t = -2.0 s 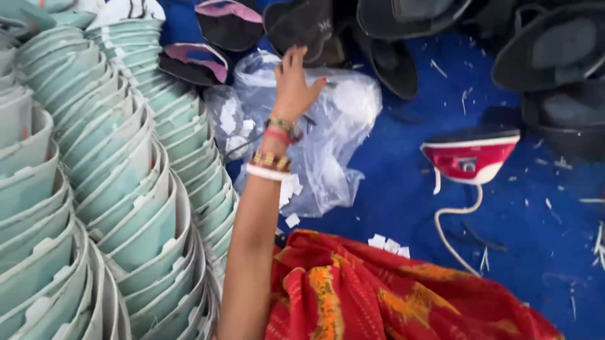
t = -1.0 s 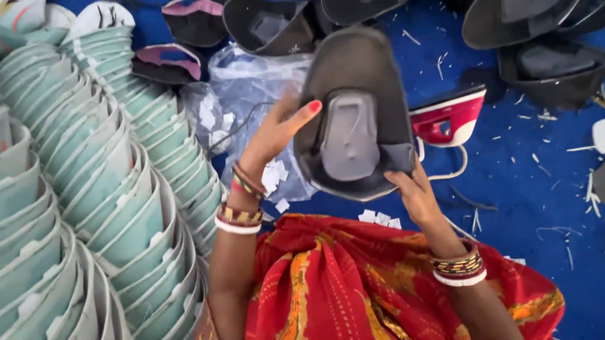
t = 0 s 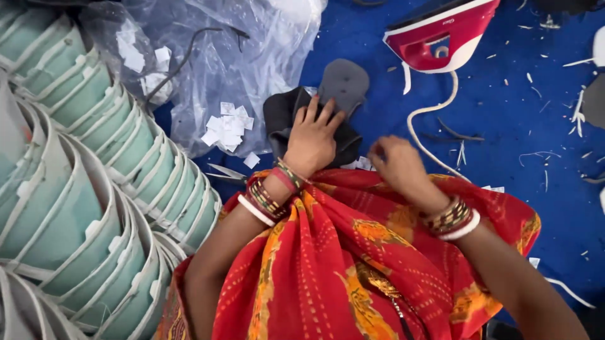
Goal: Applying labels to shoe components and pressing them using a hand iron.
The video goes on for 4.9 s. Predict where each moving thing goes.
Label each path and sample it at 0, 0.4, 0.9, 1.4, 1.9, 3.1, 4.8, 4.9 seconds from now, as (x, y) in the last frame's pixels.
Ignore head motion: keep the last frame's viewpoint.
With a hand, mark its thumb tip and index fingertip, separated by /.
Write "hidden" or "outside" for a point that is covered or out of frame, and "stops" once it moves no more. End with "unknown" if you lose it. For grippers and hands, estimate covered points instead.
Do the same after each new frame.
red and white hand iron: (441, 38) (441, 38) (441, 38) (441, 38) (388, 80) (386, 92) (456, 57) (456, 57)
black shoe upper with grey tongue: (320, 118) (322, 124) (315, 125) (314, 129) (315, 132) (318, 132) (334, 142) (342, 135)
small white label: hidden (371, 144) (347, 83) (343, 88) (344, 91) hidden hidden hidden
left hand: (332, 136)/(345, 110) (331, 141)/(339, 100) (338, 139)/(342, 89) (339, 135)/(340, 89) (338, 140)/(339, 94) (330, 165)/(304, 89) (347, 127)/(340, 114) (346, 124)/(339, 112)
right hand: (372, 156)/(376, 152) (379, 146)/(383, 143) (352, 80)/(357, 81) (414, 91)/(450, 83) (359, 76)/(394, 63) (349, 104)/(376, 92) (435, 120)/(427, 107) (400, 132)/(403, 110)

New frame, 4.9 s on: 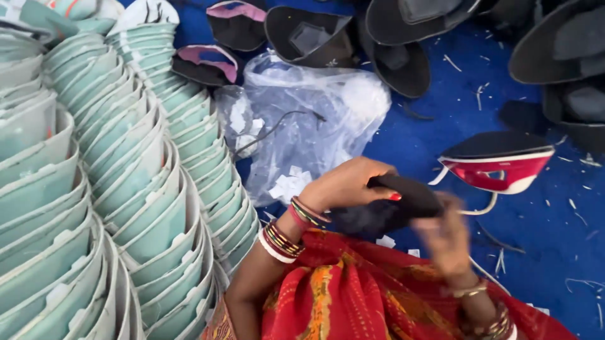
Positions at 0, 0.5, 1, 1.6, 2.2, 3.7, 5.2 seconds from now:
black shoe upper with grey tongue: (310, 38) (299, 20) outside (381, 152) (350, 194) (391, 197) (360, 195)
small white label: hidden hidden hidden hidden hidden outside (396, 173)
left hand: (392, 197)/(387, 186) (325, 53)/(308, 23) (279, 43)/(277, 23) (340, 128)/(344, 140) (409, 213)/(398, 201) (380, 215)/(385, 182) (389, 219)/(393, 171)

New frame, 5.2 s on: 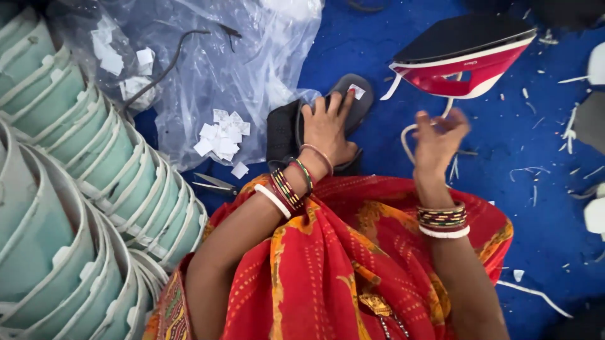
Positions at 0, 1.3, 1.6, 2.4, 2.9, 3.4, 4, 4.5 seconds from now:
red and white hand iron: (461, 60) (393, 99) (385, 80) (377, 86) (403, 30) (471, 58) stops
black shoe upper with grey tongue: (317, 127) (309, 136) (310, 131) (307, 133) (320, 124) (338, 126) outside hidden
left hand: (352, 147)/(351, 89) (345, 146)/(343, 109) (344, 145)/(342, 116) (342, 144)/(339, 122) (340, 156)/(328, 113) (331, 163)/(328, 72) outside outside
right hand: (420, 111)/(455, 106) (356, 101)/(386, 81) (352, 78)/(382, 67) (341, 75)/(375, 64) (405, 17)/(419, 9) (511, 76)/(491, 76) (573, 92)/(546, 82) unknown

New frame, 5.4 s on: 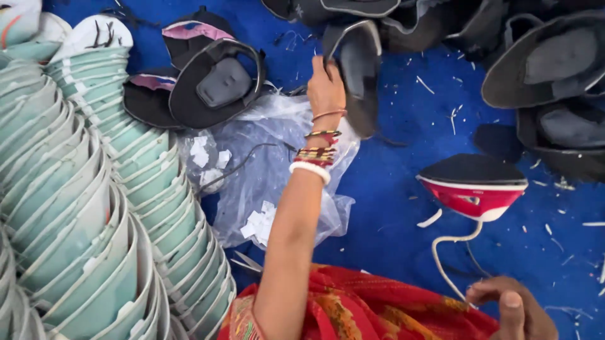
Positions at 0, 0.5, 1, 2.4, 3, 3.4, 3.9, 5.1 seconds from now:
red and white hand iron: (473, 188) (473, 188) (473, 188) (473, 188) (460, 199) (421, 219) (416, 216) (490, 194)
black shoe upper with grey tongue: (356, 76) (361, 211) (333, 253) (352, 252) (359, 253) (349, 258) (350, 251) (371, 255)
left hand: (330, 63)/(323, 61) (335, 153)/(334, 127) (420, 320)/(391, 286) (395, 273)/(383, 219) (393, 273)/(384, 222) (395, 275)/(382, 228) (389, 271)/(379, 244) (376, 280)/(386, 246)
right hand: (509, 279)/(483, 286) (385, 204)/(404, 174) (373, 242)/(374, 232) (389, 217)/(393, 215) (455, 199)/(475, 191) (388, 217)/(415, 207) (380, 216)/(404, 208) (537, 208)/(526, 189)

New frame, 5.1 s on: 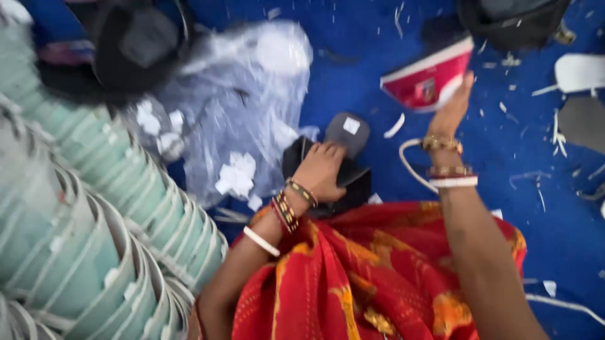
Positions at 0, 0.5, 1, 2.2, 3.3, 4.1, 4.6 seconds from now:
black shoe upper with grey tongue: (515, 19) (515, 19) (515, 19) (342, 131) (336, 153) (328, 162) (327, 163)
small white label: hidden hidden hidden hidden (226, 172) (344, 120) (341, 119)
left hand: (342, 184)/(343, 152) (333, 176)/(341, 153) (302, 135)/(311, 96) (288, 117)/(303, 117) (345, 193)/(341, 160) (342, 167)/(337, 127) (342, 163)/(337, 123)
right hand: (469, 76)/(460, 63) (351, 184)/(359, 154) unknown

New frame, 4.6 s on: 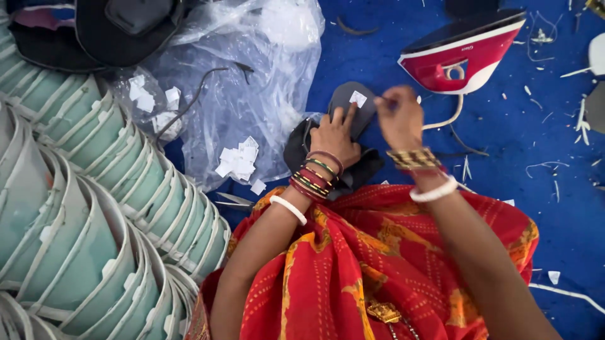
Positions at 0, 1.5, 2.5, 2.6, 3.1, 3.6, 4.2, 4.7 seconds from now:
red and white hand iron: (460, 55) (379, 95) (389, 22) (416, 38) (424, 48) stops
black shoe upper with grey tongue: (336, 144) (330, 152) (332, 149) (335, 148) (338, 160) hidden hidden hidden
left hand: (354, 146)/(352, 101) (352, 158)/(355, 136) (352, 159)/(353, 134) (356, 171)/(355, 132) (346, 128)/(351, 109) (265, 93)/(251, 64) (265, 94)/(252, 63) (297, 52)/outside
right hand: (380, 103)/(392, 98) (350, 95)/(376, 85) (419, 10)/(411, 16) (460, 35)/(441, 29) (371, 141)/(381, 119) outside outside outside

